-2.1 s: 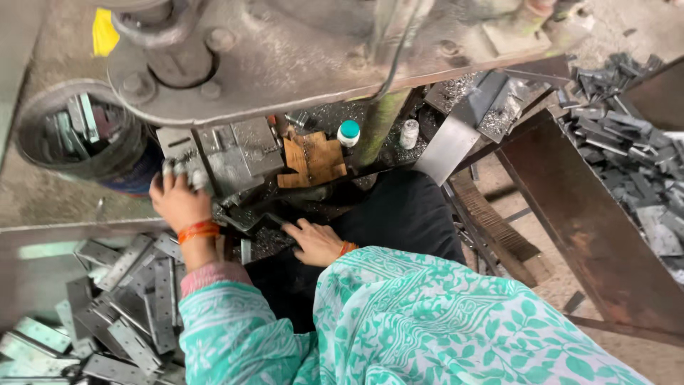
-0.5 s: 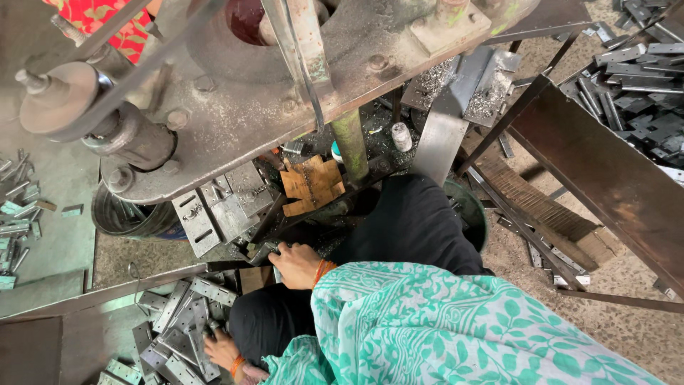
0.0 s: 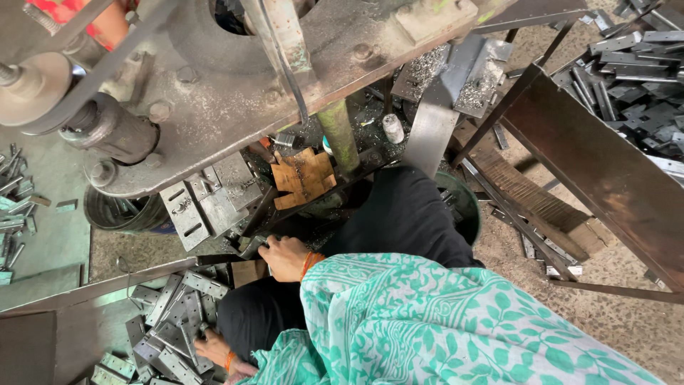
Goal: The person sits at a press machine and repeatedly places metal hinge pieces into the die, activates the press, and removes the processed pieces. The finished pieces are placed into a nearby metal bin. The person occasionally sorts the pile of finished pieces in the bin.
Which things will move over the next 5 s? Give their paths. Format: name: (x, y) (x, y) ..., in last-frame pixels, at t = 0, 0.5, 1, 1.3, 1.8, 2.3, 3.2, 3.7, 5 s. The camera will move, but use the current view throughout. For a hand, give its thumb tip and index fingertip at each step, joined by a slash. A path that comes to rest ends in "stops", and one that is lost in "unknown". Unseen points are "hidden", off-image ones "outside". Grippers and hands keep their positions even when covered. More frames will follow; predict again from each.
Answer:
steel hinge with holes: (172, 339) (172, 339) (172, 339) (172, 339) (172, 339) (159, 344) (170, 252) (232, 214) (224, 201)
left hand: (231, 334)/(208, 330) (231, 343)/(209, 339) (232, 341)/(211, 338) (227, 343)/(205, 341) (211, 341)/(189, 340) (187, 336)/(169, 340) (185, 263)/(175, 258) (258, 243)/(259, 227) (238, 231)/(236, 219)
right hand: (277, 268)/(269, 254) (277, 266)/(268, 254) (278, 271)/(269, 256) (278, 269)/(267, 252) (279, 269)/(261, 250) (280, 268)/(263, 250) (286, 271)/(268, 249) (286, 267)/(272, 248) (277, 265)/(271, 240)

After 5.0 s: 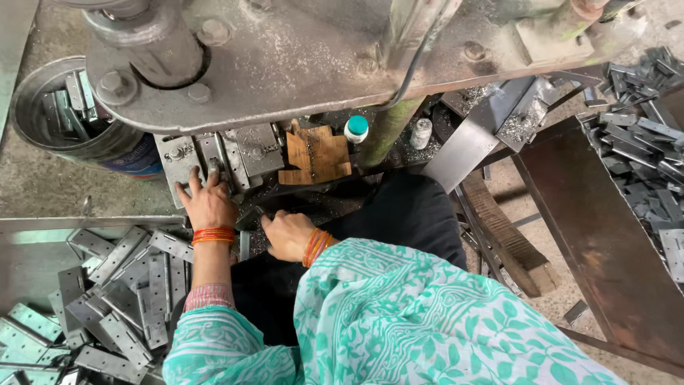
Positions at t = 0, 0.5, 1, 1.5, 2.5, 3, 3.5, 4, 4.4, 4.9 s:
steel hinge with holes: (218, 160) (215, 157) (203, 158) (206, 152) (207, 149) (205, 138) (205, 147) (205, 149) (210, 141) (207, 143)
bent metal lever handle: (258, 210) (267, 226) (242, 227) (261, 225) (249, 225) (263, 217) (258, 223) (260, 228) (256, 227) (268, 227)
left hand: (225, 199)/(225, 184) (224, 201)/(219, 181) (214, 189)/(211, 187) (218, 176)/(211, 174) (219, 186)/(220, 177) (218, 173)/(213, 161) (213, 166)/(208, 160) (214, 167)/(211, 161) (216, 170)/(218, 167) (221, 156)/(213, 150)
right hand: (271, 248)/(269, 219) (296, 269)/(285, 245) (276, 260)/(268, 236) (292, 268)/(279, 245) (275, 260)/(269, 236) (297, 264)/(285, 245) (290, 265)/(285, 245) (293, 268)/(283, 247) (288, 267)/(281, 243) (302, 269)/(290, 249)

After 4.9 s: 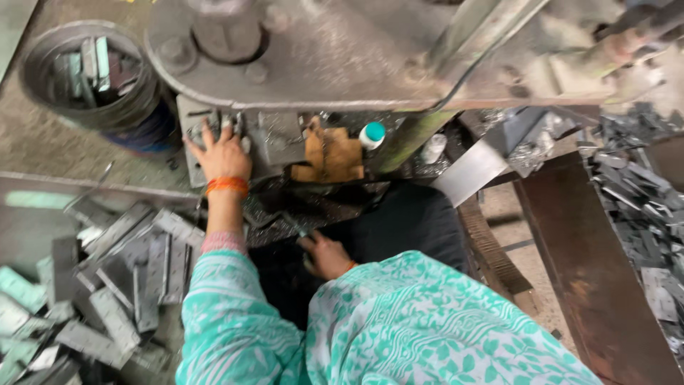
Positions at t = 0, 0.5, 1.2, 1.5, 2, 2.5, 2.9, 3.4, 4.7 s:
steel hinge with holes: (235, 124) (233, 125) (240, 149) (240, 153) (242, 168) (266, 171) (283, 173) (284, 176) (245, 154)
left hand: (246, 139)/(238, 132) (244, 146)/(234, 145) (246, 185)/(243, 183) (238, 180)/(234, 168) (208, 171)/(198, 174) (228, 168)/(228, 159) (241, 168)/(242, 160) (248, 174)/(252, 164) (245, 196)/(245, 178)
right hand: (309, 260)/(300, 238) (303, 256)/(294, 235) (299, 255)/(291, 229) (293, 246)/(291, 219) (282, 189)/(284, 164) (303, 183)/(297, 172) (312, 181)/(322, 159) (304, 185)/(311, 161) (300, 254)/(293, 219)

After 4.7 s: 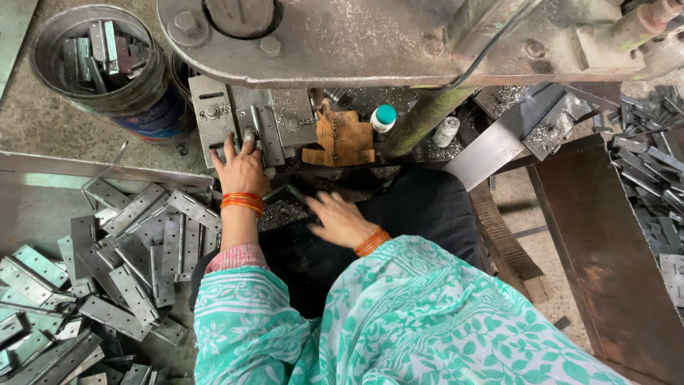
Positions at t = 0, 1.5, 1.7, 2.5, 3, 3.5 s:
steel hinge with holes: (258, 128) (251, 113) (252, 113) (246, 106) (237, 94) (232, 95)
bent metal lever handle: (287, 188) (287, 182) (295, 190) (284, 204) (277, 191) (284, 210)
left hand: (258, 171)/(257, 153) (261, 138)/(249, 141) (257, 139)/(252, 137) (249, 136)/(251, 131) (252, 133)/(245, 128) (252, 132)/(242, 129)
right hand: (313, 229)/(306, 195) (312, 226)/(307, 200) (321, 240)/(312, 212) (313, 250)/(305, 223) (304, 228)/(297, 202) (306, 251)/(299, 228)

